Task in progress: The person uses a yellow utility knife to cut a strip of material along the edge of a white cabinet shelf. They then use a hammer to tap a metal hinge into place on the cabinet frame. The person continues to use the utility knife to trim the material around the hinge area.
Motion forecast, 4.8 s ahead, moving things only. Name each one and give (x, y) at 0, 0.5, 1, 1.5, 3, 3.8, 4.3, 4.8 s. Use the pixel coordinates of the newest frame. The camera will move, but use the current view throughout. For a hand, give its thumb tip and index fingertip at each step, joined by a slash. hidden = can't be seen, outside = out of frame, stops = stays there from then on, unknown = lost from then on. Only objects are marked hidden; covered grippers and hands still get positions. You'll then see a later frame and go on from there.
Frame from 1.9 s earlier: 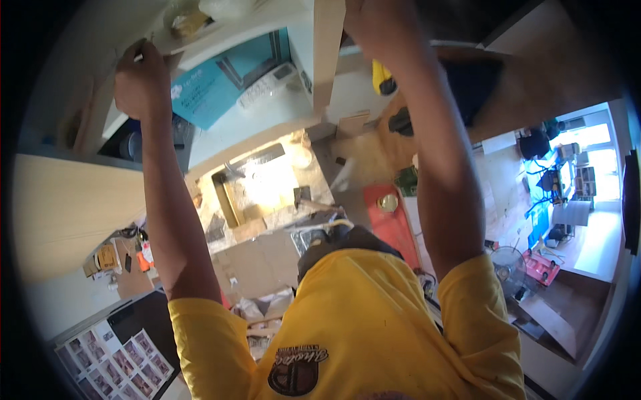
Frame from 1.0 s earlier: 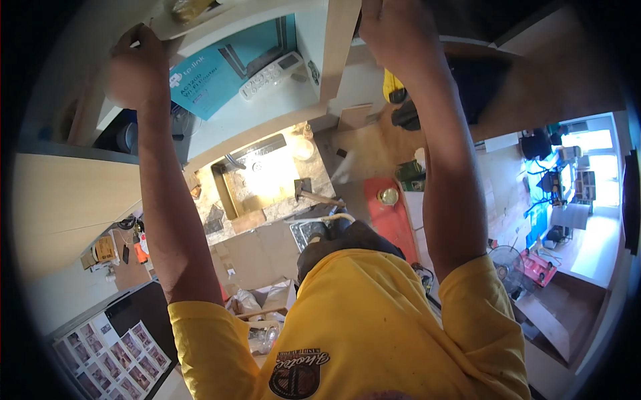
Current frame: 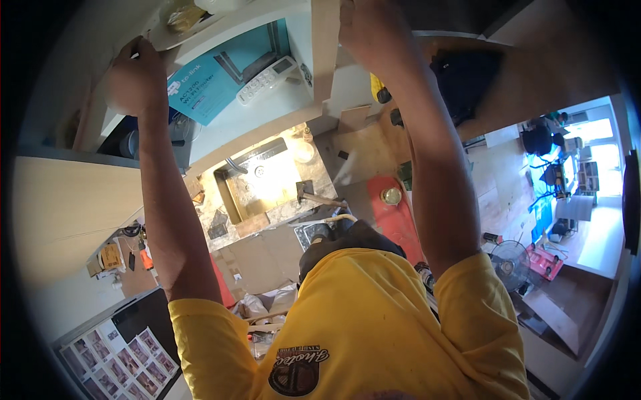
yellow utility knife: (379, 87) (370, 88) (368, 99) (365, 102) (414, 66) (388, 18) (337, 32) (334, 25)
thin white cigarette: (135, 55) (132, 56) (133, 58) (128, 57) (124, 59) hidden hidden (122, 69)
left hand: (139, 40)/(138, 41) (139, 40)/(137, 42) (139, 41)/(136, 43) (137, 42)/(133, 46) (132, 45)/(128, 47) (127, 51)/(120, 57) (127, 52)/(121, 55) (131, 50)/(124, 53)
right hand: outside (346, 8)/outside (342, 15)/(352, 4) (341, 21)/(349, 11) outside (379, 19)/(383, 16) (333, 42)/(339, 40) (339, 36)/(346, 31)

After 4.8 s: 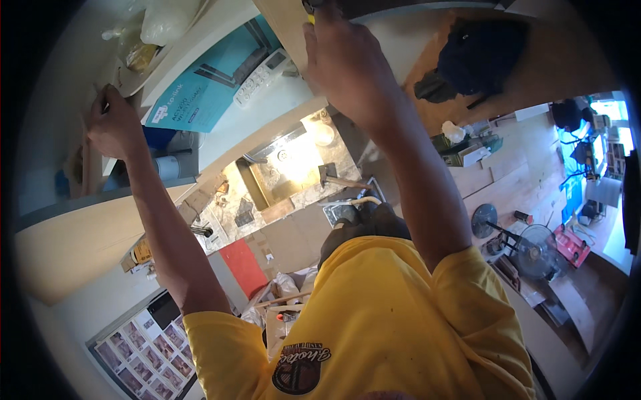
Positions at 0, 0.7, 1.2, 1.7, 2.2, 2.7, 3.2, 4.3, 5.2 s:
yellow utility knife: (311, 17) (318, 14) (471, 101) (374, 67) (361, 9) (346, 27) (344, 31) (316, 16) (321, 30)
thin white cigarette: (107, 106) (104, 100) (104, 103) (102, 95) (99, 88) (99, 89) hidden (104, 105) (106, 100)
right hand: (317, 30)/(328, 20) (320, 26)/(331, 17) outside (319, 7)/(327, 16) (330, 9)/(345, 14) (345, 30)/(356, 15) (346, 41)/(348, 28) (321, 40)/(326, 25) (322, 48)/(328, 41)

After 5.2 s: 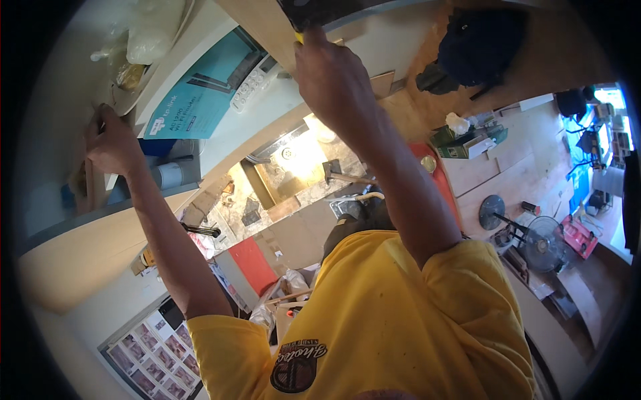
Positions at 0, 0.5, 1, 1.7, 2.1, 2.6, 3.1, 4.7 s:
yellow utility knife: (299, 37) (295, 40) (303, 42) (308, 100) (335, 112) (384, 22) (283, 48) hidden
thin white cigarette: (102, 125) (101, 128) (100, 132) (95, 122) (93, 114) (93, 112) (92, 117) (93, 111)
left hand: (105, 108)/(103, 112) (103, 112)/(101, 117) (102, 113)/(101, 118) (102, 118)/(99, 120) (102, 115)/(100, 119) (100, 118)/(96, 122) (100, 122)/(98, 125) (100, 114)/(99, 117)
right hand: (303, 56)/(309, 47) (295, 59)/(310, 54) (312, 57)/(317, 55) (291, 61)/(295, 79) (307, 48)/(306, 62) (356, 35)/(354, 21) (276, 42)/(276, 23) unknown

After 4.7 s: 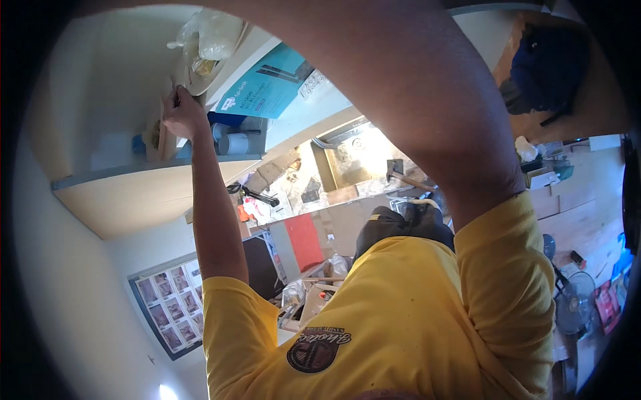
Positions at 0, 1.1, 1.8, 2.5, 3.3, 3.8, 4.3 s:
dark sandpaper sheet: (396, 166) (396, 166) (396, 163) (385, 166) (427, 196) (422, 187) (395, 171)
left hand: (179, 89)/(178, 91) (173, 106)/(170, 102) (193, 144)/(191, 136) (202, 146)/(198, 142) (171, 99)/(167, 95) (166, 93)/(158, 91) (313, 224)/(312, 224)
right hand: outside (430, 119)/(428, 108) (395, 175)/(394, 170) (389, 160)/(389, 159) (426, 196)/(430, 189) (420, 181)/(426, 175) (384, 173)/(383, 167)

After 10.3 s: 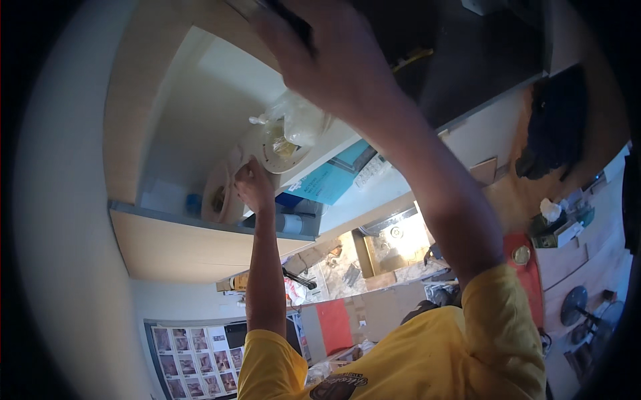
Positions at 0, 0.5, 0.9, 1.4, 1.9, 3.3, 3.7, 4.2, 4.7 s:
black sanding block: (285, 18) (292, 25) (297, 31) (303, 37) (285, 28) (416, 169) (486, 189) hidden hidden
thin white cigarette: (243, 157) (251, 172) (250, 170) (250, 166) hidden hidden hidden hidden hidden
left hand: (253, 158)/(254, 165) (258, 160)/(257, 163) (257, 160)/(254, 164) (257, 158)/(255, 162) (254, 156)/(251, 160) (260, 70)/(244, 41) (197, 25)/outside (263, 28)/outside (276, 30)/(225, 1)
right hand: outside outside outside (299, 34)/(313, 1) (280, 39)/(281, 9) (411, 178)/(419, 156) (481, 192)/(486, 180) (454, 62)/(455, 50) (459, 71)/(460, 65)

